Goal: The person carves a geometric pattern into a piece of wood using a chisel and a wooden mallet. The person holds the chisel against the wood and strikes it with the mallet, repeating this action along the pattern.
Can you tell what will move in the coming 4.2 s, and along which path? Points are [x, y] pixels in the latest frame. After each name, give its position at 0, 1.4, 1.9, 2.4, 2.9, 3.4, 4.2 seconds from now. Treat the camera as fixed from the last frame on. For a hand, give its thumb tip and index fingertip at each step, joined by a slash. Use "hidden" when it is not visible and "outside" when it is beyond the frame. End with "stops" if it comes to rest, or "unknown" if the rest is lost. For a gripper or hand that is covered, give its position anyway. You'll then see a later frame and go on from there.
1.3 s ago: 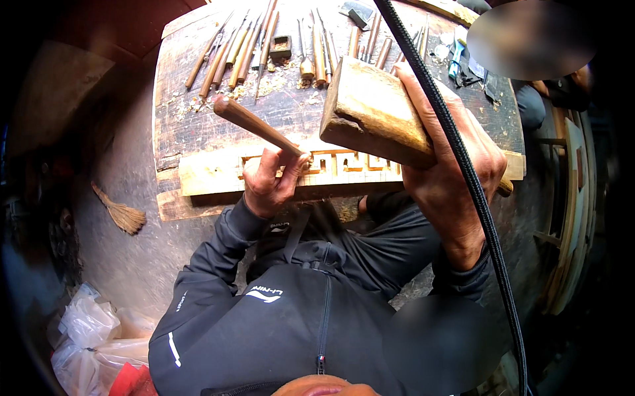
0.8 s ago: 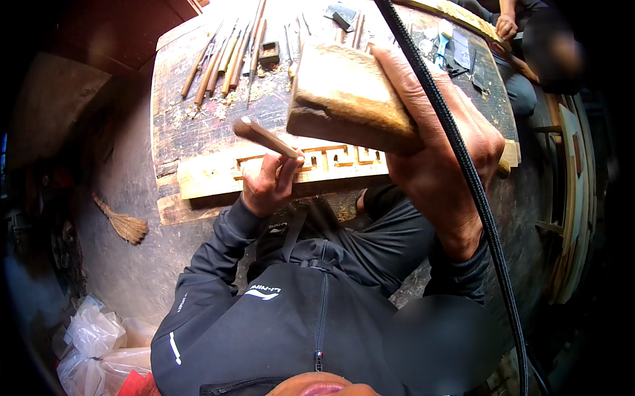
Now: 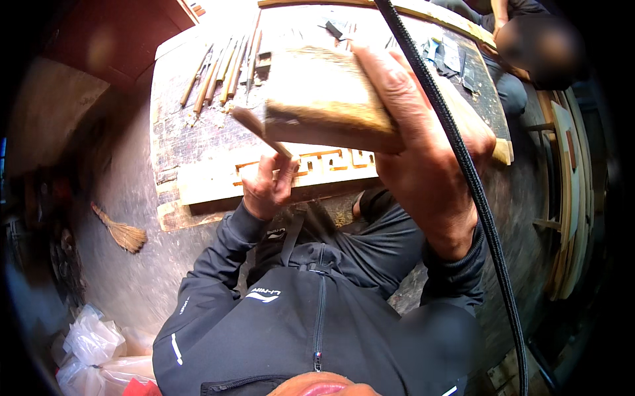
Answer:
long wooden-handled chisel: [270, 139] [259, 127] [293, 135] [298, 147] [285, 156] [241, 157] [310, 194]
wooden mallet: [352, 104] [345, 108] [348, 88] [345, 100] [377, 110] [442, 179] [439, 179]
left hand: [290, 160]/[285, 154] [292, 156]/[282, 144] [299, 161]/[293, 149] [301, 163]/[298, 154] [292, 166]/[293, 158] [284, 166]/[283, 155] [296, 175]/[299, 161]
right hand: [390, 112]/[358, 49] [361, 122]/[351, 57] [362, 99]/[359, 32] [386, 105]/[348, 39] [406, 126]/[386, 71] [446, 188]/[455, 158] [441, 185]/[453, 158]

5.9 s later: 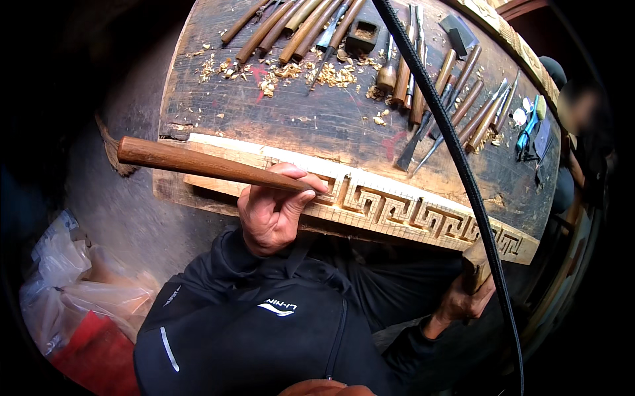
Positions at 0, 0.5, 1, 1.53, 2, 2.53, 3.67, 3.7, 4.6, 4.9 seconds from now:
long wooden-handled chisel: [228, 170] [235, 187] [243, 197] [356, 188] [339, 189] [283, 126] [357, 157] [363, 165] [258, 146] [217, 140]
wooden mallet: [476, 265] [476, 266] [476, 267] [507, 266] [458, 291] [542, 259] [510, 257] [509, 253] [512, 219] [502, 235]
left hand: [309, 193]/[303, 171] [317, 193]/[314, 177] [319, 194]/[321, 181] [327, 193]/[339, 189] [334, 191]/[339, 185] [319, 170]/[309, 163] [336, 186]/[335, 176] [336, 185]/[337, 176] [302, 159]/[302, 149] [290, 163]/[278, 135]
right hand: [476, 261]/[499, 262] [474, 260]/[499, 261] [474, 261]/[498, 262] [483, 257]/[561, 237] [497, 272]/[564, 262] [489, 260]/[545, 244] [460, 257]/[582, 208] [467, 254]/[582, 208] [530, 225]/[564, 201] [495, 232]/[522, 220]

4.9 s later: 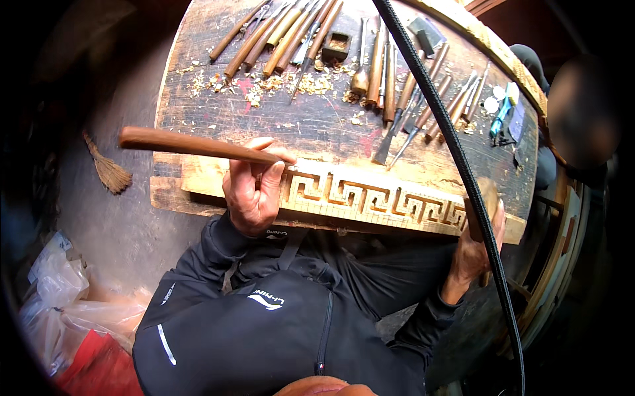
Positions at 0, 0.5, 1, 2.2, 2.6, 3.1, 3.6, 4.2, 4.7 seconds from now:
long wooden-handled chisel: [211, 148] [207, 174] [219, 174] [283, 160] [281, 148] [276, 152] [228, 147] [251, 157] [283, 165]
wooden mallet: [483, 215] [491, 221] [491, 210] [393, 171] [375, 121] [386, 116] [464, 161] [446, 156] [407, 179]
left hand: [278, 165]/[265, 140] [280, 176]/[271, 157] [294, 186]/[301, 172] [298, 185]/[314, 176] [313, 182]/[319, 173] [307, 181]/[310, 171] [291, 173]/[283, 163] [304, 181]/[297, 171] [307, 183]/[301, 175]
right hand: [477, 214]/[501, 199] [483, 215]/[505, 203] [481, 213]/[503, 200] [421, 128]/[459, 45] [400, 118]/[413, 19] [405, 134]/[407, 68] [483, 167]/[498, 134] [463, 160]/[483, 122] [437, 158]/[468, 77]

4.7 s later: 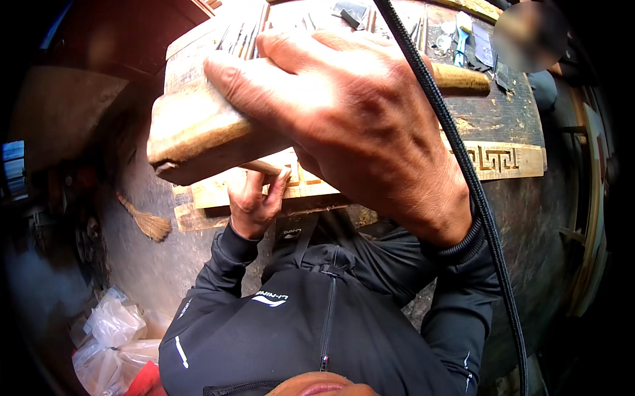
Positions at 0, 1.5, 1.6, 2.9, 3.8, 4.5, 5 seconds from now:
long wooden-handled chisel: [259, 166] [185, 166] [184, 167] [189, 164] [248, 193] [283, 187] [274, 169]
wooden mallet: [243, 121] [454, 120] [452, 119] [442, 131] [442, 130] [363, 104] [340, 116]
left hand: [285, 175]/[275, 169] [217, 156]/[214, 154] [217, 157]/[213, 155] [222, 158]/[218, 155] [310, 187]/[301, 177] [317, 185]/[315, 178] [313, 179]/[310, 171]
right hand: [291, 98]/[214, 52] [446, 130]/[458, 100] [441, 130]/[454, 100] [428, 138]/[445, 111] [426, 133]/[440, 108] [397, 115]/[364, 64] [387, 125]/[335, 68]

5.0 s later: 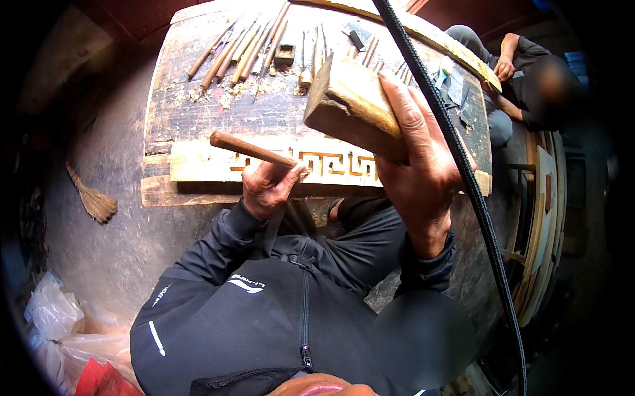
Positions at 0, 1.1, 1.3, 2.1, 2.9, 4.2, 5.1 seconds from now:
long wooden-handled chisel: [261, 153] [285, 168] [290, 171] [303, 149] [256, 145] [293, 159] [240, 131]
wooden mallet: [367, 114] [320, 148] [332, 148] [388, 129] [393, 111] [307, 124] [401, 128]
left hand: [296, 169]/[296, 161] [302, 173]/[307, 160] [306, 171]/[310, 159] [305, 166]/[304, 160] [300, 165]/[294, 154] [310, 165]/[305, 156] [293, 157]/[288, 148]
right hand: [393, 130]/[385, 80] [334, 162]/[304, 99] [343, 158]/[324, 94] [412, 140]/[405, 90] [372, 140]/[402, 89] [345, 131]/[311, 69] [407, 148]/[426, 95]

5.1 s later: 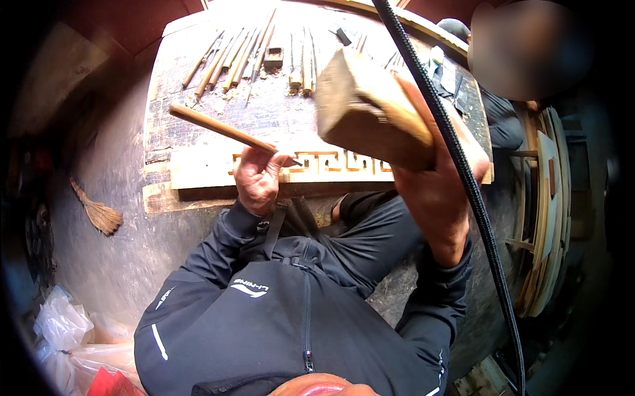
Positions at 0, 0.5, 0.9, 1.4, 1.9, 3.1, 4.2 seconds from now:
long wooden-handled chisel: [235, 134] [261, 131] [261, 133] [322, 135] [358, 155] [355, 163] [266, 148]
wooden mallet: [385, 114] [387, 118] [383, 120] [398, 113] [453, 140] [509, 161] [427, 141]
left hand: [289, 156]/[283, 147] [296, 165]/[290, 153] [298, 164]/[293, 153] [311, 168]/[309, 158] [326, 172]/[325, 159] [324, 173]/[327, 163] [295, 169]/[295, 154]
right hand: [395, 134]/[405, 77] [401, 137]/[404, 90] [396, 142]/[401, 91] [404, 133]/[423, 83] [422, 148]/[473, 117] [444, 143]/[472, 115] [397, 159]/[456, 116]

